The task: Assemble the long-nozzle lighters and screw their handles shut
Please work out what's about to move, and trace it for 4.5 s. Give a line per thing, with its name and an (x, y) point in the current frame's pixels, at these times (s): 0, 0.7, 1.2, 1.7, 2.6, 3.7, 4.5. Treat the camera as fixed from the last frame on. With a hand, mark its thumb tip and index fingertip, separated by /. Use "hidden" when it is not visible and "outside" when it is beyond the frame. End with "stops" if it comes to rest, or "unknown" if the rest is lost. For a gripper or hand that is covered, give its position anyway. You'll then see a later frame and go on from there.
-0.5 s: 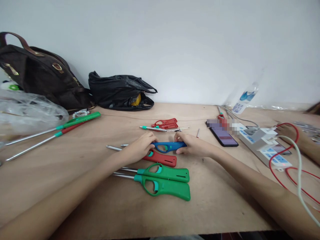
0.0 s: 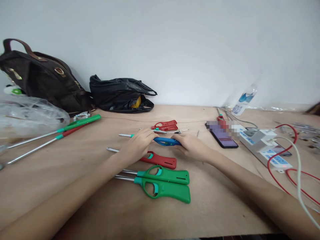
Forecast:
blue long-nozzle lighter: (158, 140) (164, 146) (165, 140) (164, 142) (163, 146) (163, 145) (151, 145)
small purple-handled screwdriver: (198, 135) (198, 135) (198, 135) (198, 135) (198, 135) (198, 135) (196, 142)
left hand: (149, 140)/(159, 139) (160, 146)/(166, 148) (151, 140)/(148, 140) (157, 143)/(156, 139) (160, 146)/(158, 148) (161, 146)/(170, 141) (159, 148)/(168, 148)
right hand: (174, 147)/(172, 144) (168, 150)/(171, 147) (172, 143)/(175, 141) (169, 146)/(173, 144) (174, 146)/(172, 149) (172, 148)/(170, 143) (207, 159)/(203, 161)

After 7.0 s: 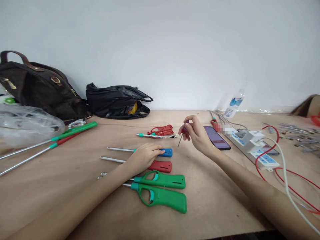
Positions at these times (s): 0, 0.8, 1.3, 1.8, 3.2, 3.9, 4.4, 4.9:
small purple-handled screwdriver: (183, 131) (178, 135) (175, 132) (173, 133) (177, 139) stops
right hand: (186, 124)/(185, 125) (180, 128)/(180, 129) (175, 123)/(176, 125) (173, 127)/(173, 125) (173, 133)/(177, 135) (173, 134)/(175, 135) (173, 134)/(170, 136) (174, 134)/(177, 135)

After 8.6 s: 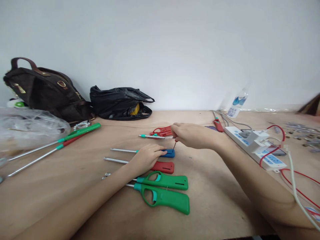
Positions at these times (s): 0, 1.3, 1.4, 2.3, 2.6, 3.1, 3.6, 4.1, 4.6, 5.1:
small purple-handled screwdriver: (177, 140) (177, 138) (178, 139) (178, 141) (180, 141) (170, 142) (195, 136) hidden hidden hidden
red long-nozzle lighter: (152, 166) (152, 166) (152, 166) (152, 166) (152, 166) (152, 166) (154, 166) (149, 163) (145, 166) (145, 166)
left hand: (158, 154)/(167, 154) (158, 153)/(167, 154) (158, 153)/(167, 154) (161, 152)/(167, 155) (161, 152)/(167, 155) (161, 152)/(167, 156) (165, 198)/(170, 155) (180, 197)/(175, 156) (183, 198)/(175, 158) unknown
right hand: (175, 137)/(174, 136) (176, 132)/(180, 134) (174, 134)/(179, 134) (174, 134)/(179, 138) (183, 135)/(177, 134) (167, 138)/(171, 137) (200, 135)/(198, 135) (186, 135)/(186, 134) (170, 131)/(166, 131) (168, 128)/(168, 130)

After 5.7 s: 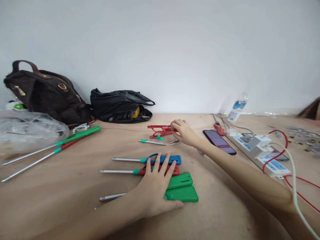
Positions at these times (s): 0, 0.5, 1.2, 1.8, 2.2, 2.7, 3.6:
red handle shell half: (162, 129) (166, 149) stops
metal lighter nozzle with wired mechanism: (158, 143) (158, 143) (159, 143) (153, 145) (150, 146) (151, 148) (154, 146)
left hand: (186, 207)/(176, 163) (189, 212)/(176, 164) (155, 142)/(158, 144) (143, 144)/(145, 147) (143, 144)/(148, 146) (149, 150)/(150, 151) (152, 144)/(154, 147)
right hand: (173, 131)/(171, 132) (185, 134)/(181, 135) (182, 137)/(181, 138) (175, 142)/(172, 144) (175, 147)/(173, 149) stops

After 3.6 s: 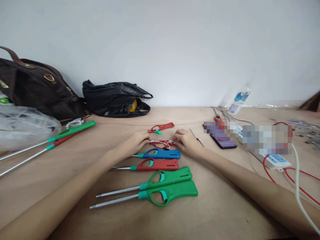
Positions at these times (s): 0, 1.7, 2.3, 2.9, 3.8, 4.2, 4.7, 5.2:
left hand: (150, 139)/(152, 142) (154, 144)/(155, 141) (150, 144)/(160, 140) (151, 142)/(163, 140) (150, 142)/(160, 141) (151, 143)/(159, 141) (152, 145)/(162, 140) (153, 146)/(161, 140)
right hand: (175, 142)/(173, 143) (174, 140)/(170, 140) (168, 142)/(163, 142) (168, 141)/(161, 141) (168, 141)/(166, 144) (169, 142)/(166, 146) (169, 142)/(166, 145) (168, 142)/(168, 144)

